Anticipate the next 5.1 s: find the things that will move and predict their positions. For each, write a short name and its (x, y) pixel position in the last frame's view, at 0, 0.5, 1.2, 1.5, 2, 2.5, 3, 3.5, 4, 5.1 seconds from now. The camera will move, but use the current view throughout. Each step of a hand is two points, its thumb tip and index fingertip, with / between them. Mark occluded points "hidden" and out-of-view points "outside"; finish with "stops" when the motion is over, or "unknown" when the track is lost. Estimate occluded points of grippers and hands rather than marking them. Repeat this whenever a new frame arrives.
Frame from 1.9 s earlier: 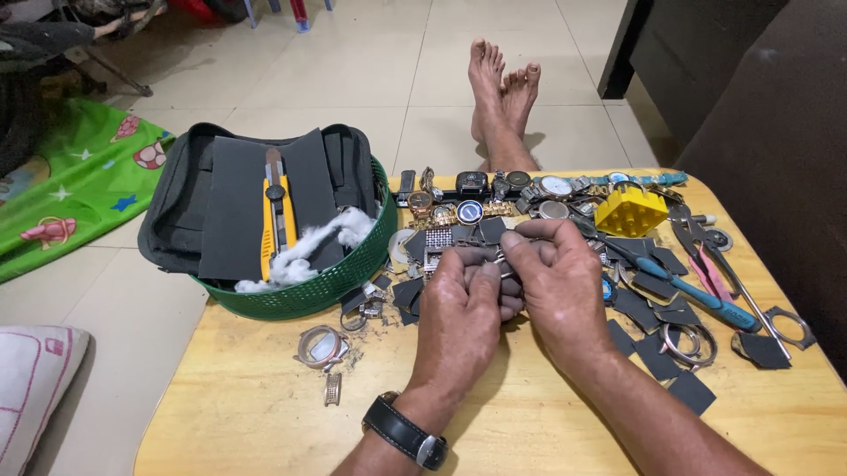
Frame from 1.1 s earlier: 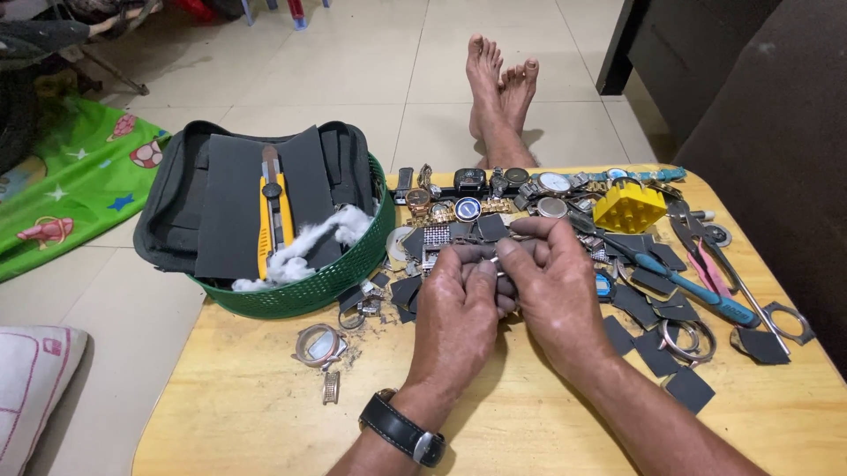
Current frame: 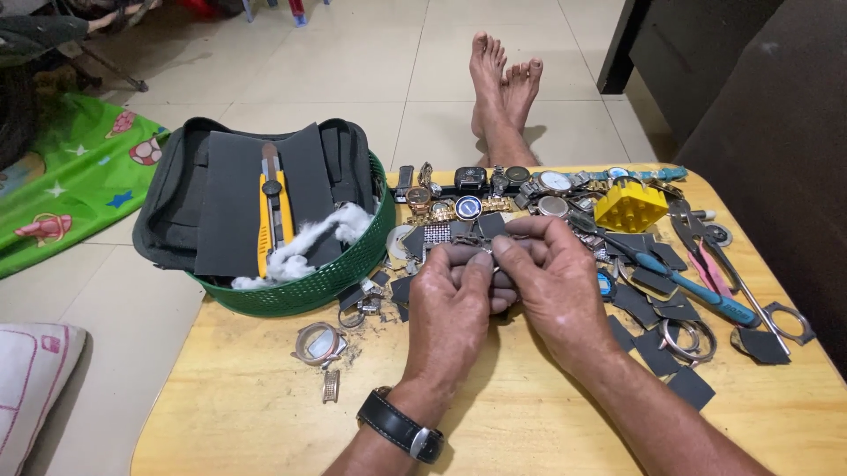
small silver watch buckle: (492, 263) (510, 262) (506, 266) (502, 261) (510, 267) (505, 266) (505, 260) (504, 261) (497, 261) (490, 260)
left hand: (482, 261)/(485, 255) (504, 267)/(513, 278) (503, 274)/(508, 261) (500, 274)/(505, 260) (507, 278)/(510, 263) (508, 283)/(508, 263) (509, 279)/(507, 259) (506, 277)/(505, 257) (498, 273)/(491, 241) (476, 265)/(483, 250)

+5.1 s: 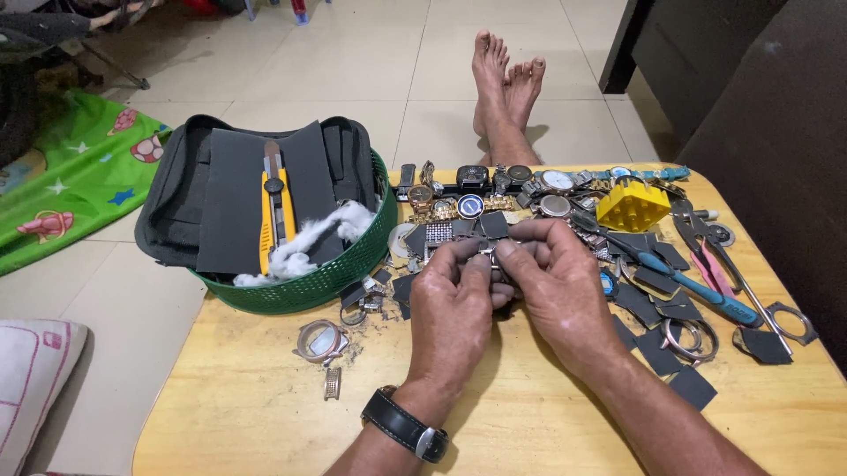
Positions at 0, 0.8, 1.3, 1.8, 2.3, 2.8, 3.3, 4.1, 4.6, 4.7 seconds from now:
small folded piece of dark sandpaper: (500, 243) (516, 237) (515, 253) (508, 239) hidden hidden hidden (494, 249) stops
left hand: (477, 262)/(484, 247) (491, 265)/(490, 258) (505, 278)/(501, 252) (501, 272)/(507, 263) (492, 263)/(499, 254) (489, 262)/(502, 259) (480, 261)/(501, 259) (472, 260)/(492, 262) (500, 267)/(512, 268) (496, 265)/(510, 268)

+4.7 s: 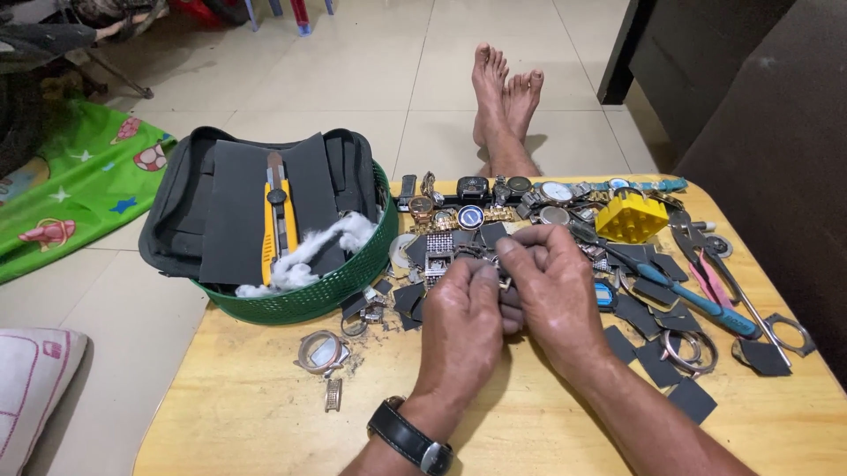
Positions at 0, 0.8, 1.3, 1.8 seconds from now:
left hand: (497, 277)/(510, 280) (482, 269)/(492, 259) (500, 275)/(508, 266) (492, 273)/(497, 265)

